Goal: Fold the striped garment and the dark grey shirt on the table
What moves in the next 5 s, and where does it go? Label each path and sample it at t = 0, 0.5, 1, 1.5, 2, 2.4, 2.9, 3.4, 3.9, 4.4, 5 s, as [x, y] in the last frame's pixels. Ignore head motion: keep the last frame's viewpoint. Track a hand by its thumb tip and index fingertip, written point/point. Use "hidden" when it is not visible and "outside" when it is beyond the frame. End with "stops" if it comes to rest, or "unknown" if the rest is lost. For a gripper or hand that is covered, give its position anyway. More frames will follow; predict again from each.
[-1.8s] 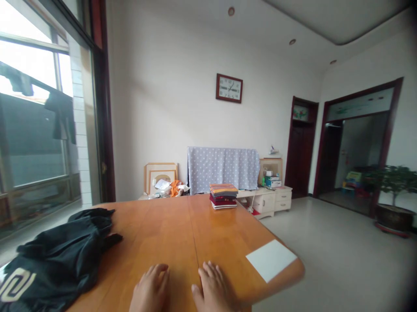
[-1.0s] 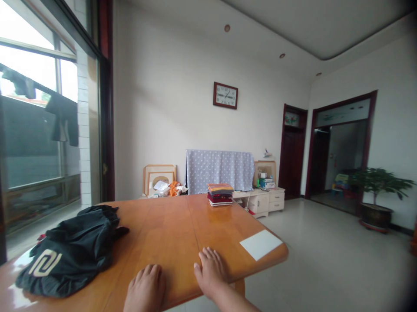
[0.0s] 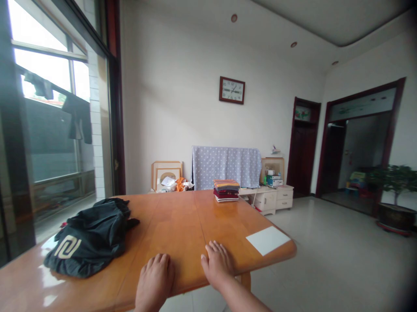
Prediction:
dark grey shirt with logo: [88, 241] [88, 241] [88, 241] [88, 241] [88, 241] [88, 241] [88, 241] [88, 241] [88, 241] [146, 232] [157, 240]
left hand: [172, 264]/[170, 268] [172, 264]/[170, 267] [172, 263]/[170, 268] [172, 263]/[170, 268] [172, 264]/[170, 268] [172, 264]/[170, 268] [170, 268]/[170, 271] [135, 247]/[136, 245] [142, 232]/[136, 231] [193, 249]/[194, 254] [172, 258]/[175, 264]

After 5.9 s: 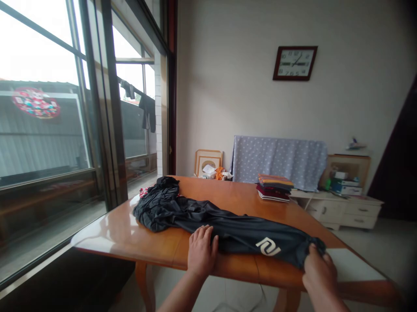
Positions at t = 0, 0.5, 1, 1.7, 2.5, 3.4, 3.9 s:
dark grey shirt with logo: [225, 230] [217, 226] [218, 233] [218, 235] [231, 241] [226, 245] [232, 245]
left hand: [216, 238]/[214, 229] [216, 239]/[216, 243] [220, 242]/[215, 254] [221, 253]/[215, 258] [215, 235]/[211, 241] [180, 214]/[174, 212] [213, 213]/[210, 213]
right hand: [312, 243]/[310, 250] [279, 241]/[278, 242] [280, 252]/[281, 244] [281, 257]/[279, 248] [325, 251]/[322, 251] [281, 239]/[283, 230] [311, 239]/[309, 237]

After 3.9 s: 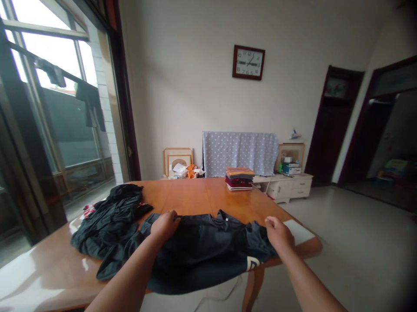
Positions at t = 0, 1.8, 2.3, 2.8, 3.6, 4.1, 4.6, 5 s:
dark grey shirt with logo: [199, 251] [197, 198] [207, 253] [197, 204] [198, 208] [197, 227] [200, 236] [199, 235]
left hand: [179, 219]/[176, 219] [150, 182]/[166, 183] unknown
right hand: [268, 222]/[267, 220] [262, 183]/[257, 177] [242, 217]/[240, 226] [229, 189]/[233, 183] [229, 226]/[226, 226] [249, 226]/[248, 236] [259, 231]/[259, 235] [261, 241]/[262, 242]

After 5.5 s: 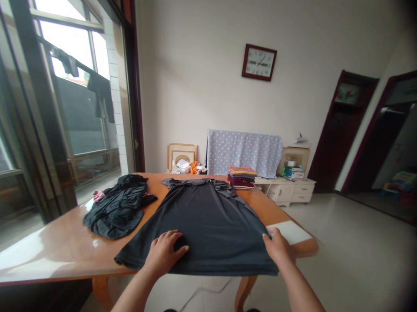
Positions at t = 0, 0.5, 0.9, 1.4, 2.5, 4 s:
dark grey shirt with logo: [203, 227] [202, 228] [203, 231] [204, 231] [206, 240] [206, 237]
left hand: [185, 245]/[181, 235] [168, 236]/[165, 237] [143, 242]/[144, 235] [164, 256]/[167, 245] [148, 243]/[141, 246] [168, 240]/[166, 243]
right hand: [266, 234]/[269, 230] [254, 241]/[254, 232] [270, 243]/[267, 235] [251, 248]/[245, 235] [253, 243]/[254, 246] [249, 238]/[245, 235]

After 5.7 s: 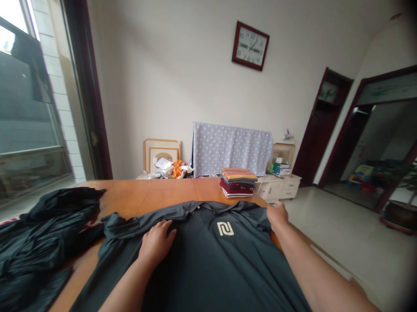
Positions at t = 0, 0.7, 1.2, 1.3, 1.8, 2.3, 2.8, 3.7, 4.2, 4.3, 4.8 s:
dark grey shirt with logo: [199, 260] [194, 255] [190, 253] [188, 254] [183, 256] [181, 256] [180, 270] [172, 266] [168, 269] stops
left hand: [174, 230]/[172, 222] [170, 228]/[169, 219] [168, 227]/[168, 217] [166, 225]/[166, 216] [161, 223]/[164, 220] [162, 226]/[163, 221] [159, 226]/[159, 223] [116, 224]/[124, 217] [95, 216]/[86, 223] [94, 217]/[83, 224] [85, 206]/[86, 204]

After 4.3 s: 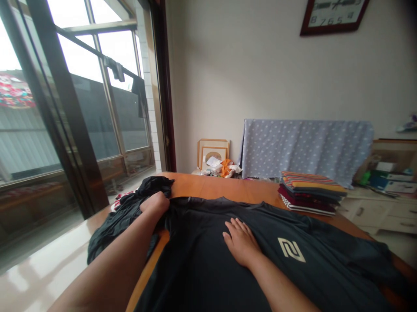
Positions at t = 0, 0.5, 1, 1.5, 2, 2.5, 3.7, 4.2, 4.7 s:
dark grey shirt with logo: [223, 264] [223, 266] [223, 266] [223, 270] [226, 278] [232, 273] [218, 260] [218, 261] [218, 264]
left hand: [170, 199]/[164, 203] [166, 190]/[165, 189] [172, 195]/[168, 197] [180, 185]/[175, 187] [188, 216]/[189, 216] [186, 237]/[188, 233] [176, 231]/[179, 229] [179, 233]/[183, 232] [177, 228]/[179, 230]
right hand: [225, 234]/[226, 223] [225, 234]/[226, 224] [225, 235]/[226, 224] [225, 234]/[226, 224] [229, 235]/[227, 223] [237, 228]/[230, 220] [208, 193]/[207, 192] [198, 200]/[203, 201] [210, 193]/[211, 197]

